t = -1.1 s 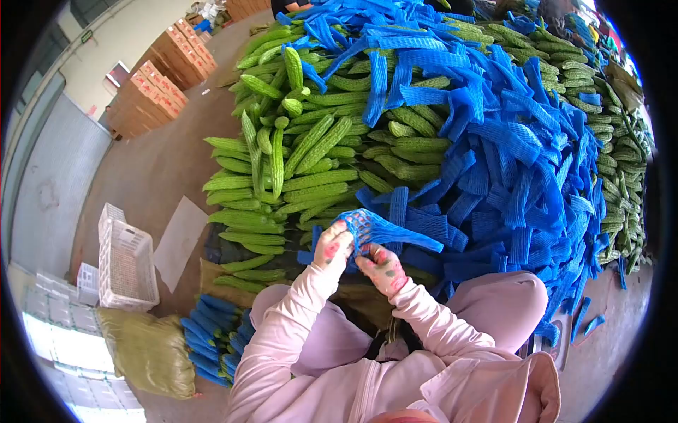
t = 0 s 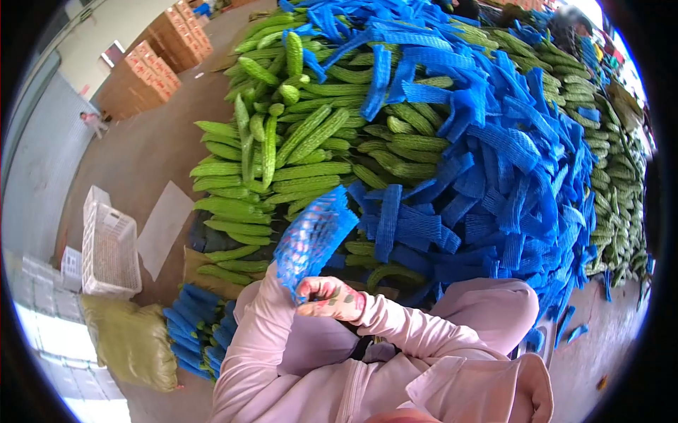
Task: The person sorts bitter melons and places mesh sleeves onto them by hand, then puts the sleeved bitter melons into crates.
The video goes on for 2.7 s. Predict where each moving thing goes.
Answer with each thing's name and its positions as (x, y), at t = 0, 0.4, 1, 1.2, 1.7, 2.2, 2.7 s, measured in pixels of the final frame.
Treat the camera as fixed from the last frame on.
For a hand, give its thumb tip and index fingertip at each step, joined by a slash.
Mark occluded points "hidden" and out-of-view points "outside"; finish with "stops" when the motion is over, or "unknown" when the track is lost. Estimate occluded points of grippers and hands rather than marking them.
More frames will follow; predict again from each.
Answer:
blue mesh sleeve: (312, 238) (303, 233) (331, 232) (328, 241) (321, 263) (324, 271) (359, 253)
green bitter melon: (420, 143) (420, 143) (411, 143) (432, 134) (385, 192) (359, 218) (362, 253)
left hand: (312, 215)/(330, 205) (335, 184)/(354, 174) (337, 199)/(352, 190) (331, 203)/(348, 192) (345, 239)/(349, 213) (342, 263)/(344, 241) (344, 311)/(345, 281)
right hand: (304, 314)/(304, 304) (346, 246)/(337, 241) (420, 154)/(423, 137) (446, 126)/(436, 120) (398, 200)/(374, 191) (357, 227)/(357, 227) (396, 220)/(392, 209)

